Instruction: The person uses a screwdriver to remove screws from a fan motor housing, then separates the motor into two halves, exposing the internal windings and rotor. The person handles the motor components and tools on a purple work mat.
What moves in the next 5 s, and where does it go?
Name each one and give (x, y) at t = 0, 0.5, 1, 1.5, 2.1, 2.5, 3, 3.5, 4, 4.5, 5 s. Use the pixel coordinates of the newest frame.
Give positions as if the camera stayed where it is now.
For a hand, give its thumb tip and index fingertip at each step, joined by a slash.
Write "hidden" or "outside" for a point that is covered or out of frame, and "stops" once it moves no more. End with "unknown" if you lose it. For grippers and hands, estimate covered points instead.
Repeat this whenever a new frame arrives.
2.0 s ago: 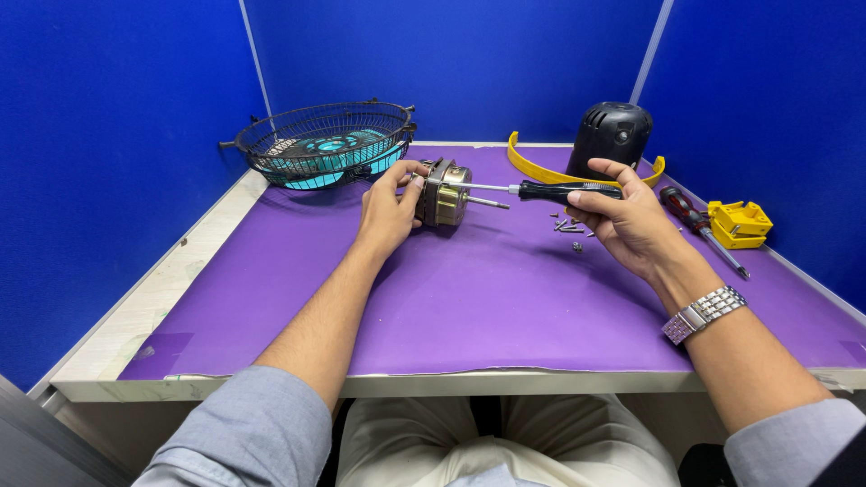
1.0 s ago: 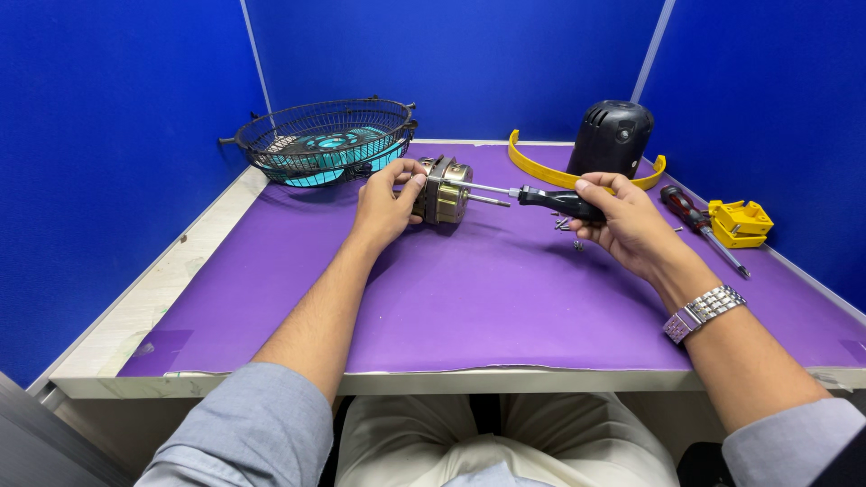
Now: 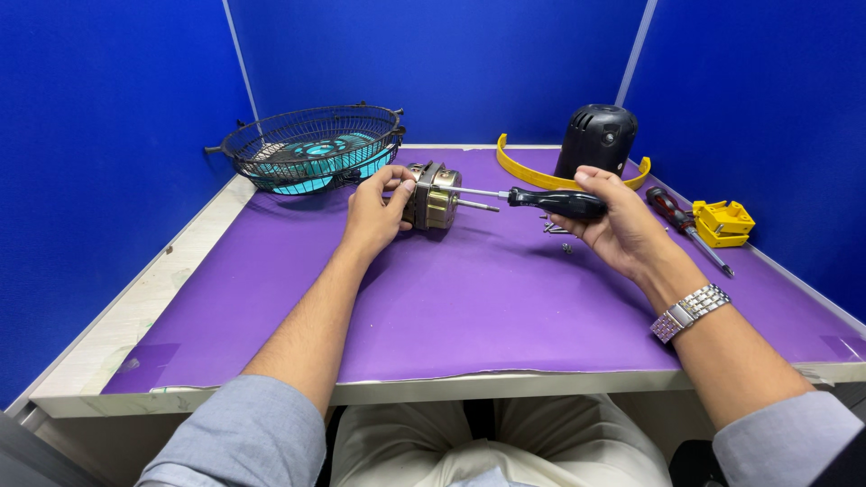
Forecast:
black-handled screwdriver: (529, 199) (530, 199) (529, 202) (529, 204) (532, 204) (535, 204) (565, 184) (578, 186) (575, 188) (571, 194) (516, 224)
brass rear motor cover: (410, 193) (415, 188) (411, 190) (413, 176) (409, 191) (409, 191) (409, 191) (409, 191) (409, 191) (409, 191) (405, 181)
left hand: (411, 183)/(413, 178) (410, 182)/(409, 181) (402, 171)/(395, 174) (401, 177)/(406, 175) (407, 221)/(405, 211) (441, 197)/(437, 180) (493, 205)/(482, 203) (568, 240)/(560, 225) (567, 258)/(533, 227) (544, 238)/(517, 225) (450, 210)/(400, 189)
right hand: (578, 185)/(578, 173) (573, 197)/(576, 174) (573, 191)/(574, 181) (577, 191)/(577, 185) (579, 189)/(578, 187) (582, 187)/(581, 186) (615, 176)/(615, 177) (613, 182)/(617, 179) (616, 181)/(619, 182) (609, 182)/(610, 185) (534, 225)/(536, 212)

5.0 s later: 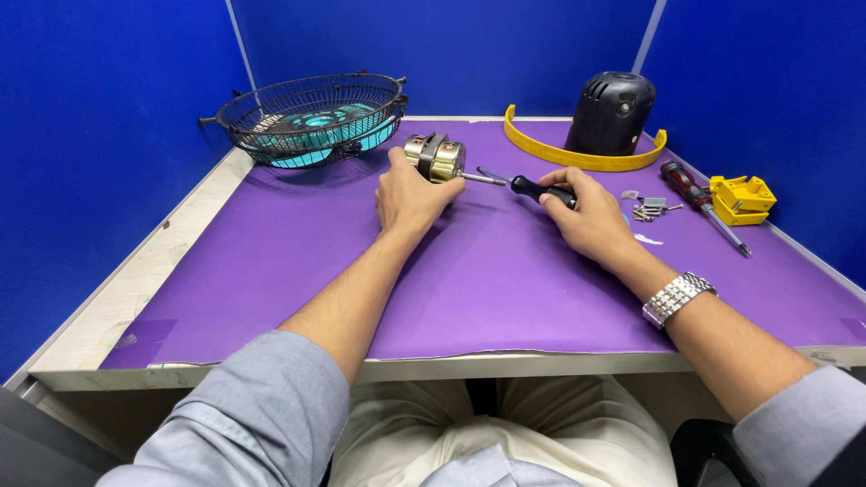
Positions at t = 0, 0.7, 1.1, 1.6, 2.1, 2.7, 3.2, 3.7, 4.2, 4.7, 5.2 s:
black-handled screwdriver: (536, 191) (572, 204) stops
brass front motor cover: (448, 161) (461, 164) (481, 184) (486, 167) (502, 119) (491, 166) (483, 188) (491, 180) (500, 172) (510, 162) (510, 162)
stator with copper windings: (429, 156) (456, 187) (465, 207) (466, 197) (473, 191) (401, 166) (415, 168) (458, 166) (475, 171) (514, 129) (475, 221)
brass rear motor cover: (414, 150) (449, 205) (458, 222) (469, 224) (469, 226) (410, 196) (419, 205) (432, 197) (449, 189) (440, 186) (395, 172)
rotor with steel shaft: (474, 177) (460, 134) (490, 151) (499, 138) (484, 174) (401, 145) (421, 150) (469, 163) (492, 163) (451, 176) (399, 157)
left hand: (459, 182)/(407, 160) (442, 144)/(458, 168) (464, 156)/(481, 191) (484, 222)/(477, 170) (482, 218)/(471, 174) (429, 181)/(381, 156) (442, 193)/(397, 155) (467, 204)/(433, 141) (489, 220)/(447, 133) (464, 215)/(425, 148) (424, 184)/(372, 150)
right hand: (546, 199)/(548, 186) (508, 194)/(530, 161) (476, 215)/(470, 170) (480, 195)/(482, 159) (497, 141)/(503, 114) (482, 171)/(503, 184) (464, 211)/(511, 178) (446, 188)/(469, 150) (466, 176)/(473, 164) (516, 129)/(511, 127) (473, 228)/(476, 201)

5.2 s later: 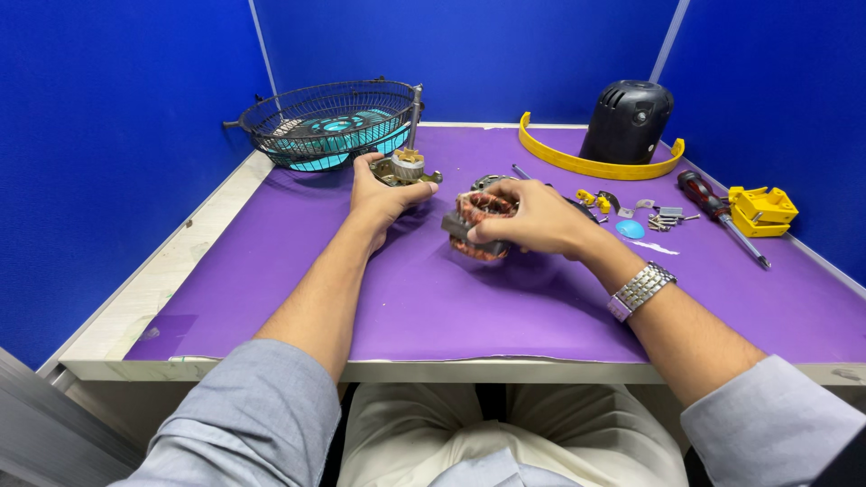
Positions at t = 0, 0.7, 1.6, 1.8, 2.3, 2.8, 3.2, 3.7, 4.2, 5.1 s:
stator with copper windings: (482, 226) (492, 194) hidden hidden (490, 186) (490, 186) (490, 186) (487, 184) (493, 171) (444, 193)
brass rear motor cover: (403, 177) (419, 182) (432, 201) (434, 206) (429, 202) (444, 208) (444, 208) (427, 203) (436, 212) (433, 219)
rotor with steel shaft: (409, 162) (426, 170) (456, 190) (477, 173) (552, 192) (536, 201) (529, 208) stops
left hand: (433, 189)/(382, 155) (451, 200)/(397, 157) (466, 237)/(425, 170) (463, 235)/(417, 170) (460, 226)/(409, 170) (470, 232)/(413, 185) (466, 240)/(405, 186) (437, 235)/(400, 175) (449, 243)/(407, 190) (463, 242)/(407, 210)
right hand: (480, 232)/(483, 205) (479, 212)/(501, 165) (435, 211)/(465, 190) (458, 186)/(477, 180) (533, 206)/(571, 216) (517, 214)/(565, 210) (518, 181)/(553, 171) (475, 204)/(512, 161) (475, 181)/(515, 187) (426, 211)/(479, 187)

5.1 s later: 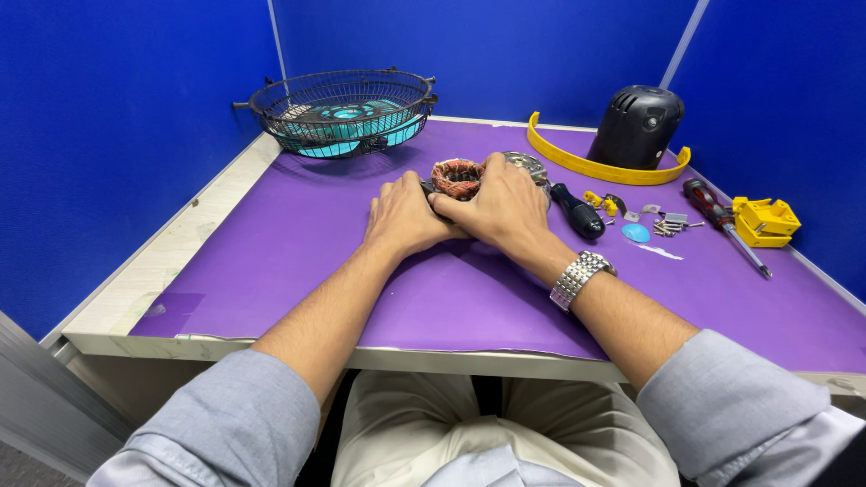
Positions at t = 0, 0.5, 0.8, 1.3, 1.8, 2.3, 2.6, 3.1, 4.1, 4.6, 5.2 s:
brass rear motor cover: (442, 209) (440, 214) (439, 213) (434, 209) (434, 210) (434, 208) (436, 205) (466, 221) stops
rotor with steel shaft: (547, 202) (547, 202) (547, 202) (547, 202) (547, 202) (539, 201) (535, 200) (529, 199) (472, 159) (470, 165) (468, 170)
left hand: (473, 233)/(417, 198) (465, 237)/(419, 195) (465, 236)/(417, 201) (466, 237)/(421, 197) (466, 239)/(423, 198) (465, 236)/(426, 199) (476, 231)/(433, 179) (467, 213)/(431, 173) (470, 211)/(436, 179) stops
right hand: (437, 200)/(492, 179) (440, 206)/(491, 181) (441, 204)/(490, 182) (444, 206)/(491, 180) (445, 205)/(488, 184) (446, 209)/(488, 190) (452, 201)/(492, 171) (514, 193)/(535, 186) (461, 173)/(470, 148) (472, 138)/(466, 147) (469, 153)/(475, 156)

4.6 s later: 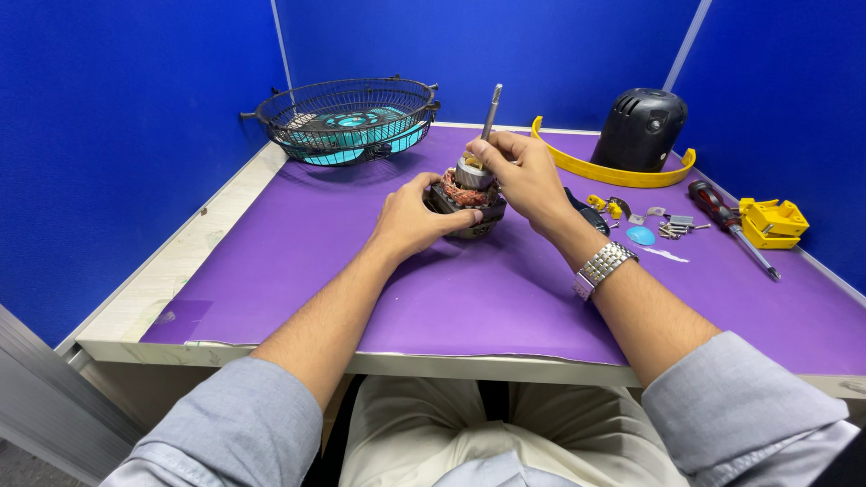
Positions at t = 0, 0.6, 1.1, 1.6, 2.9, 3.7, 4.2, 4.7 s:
brass front motor cover: hidden hidden hidden hidden (511, 170) (478, 116) (474, 126) (474, 142)
right hand: (477, 145)/(470, 154) (474, 160)/(479, 162) (473, 163)/(481, 163) (465, 171)/(477, 168) (500, 185)/(531, 167) (471, 127)/(493, 95) (461, 137)/(483, 96) (462, 157)/(482, 109)

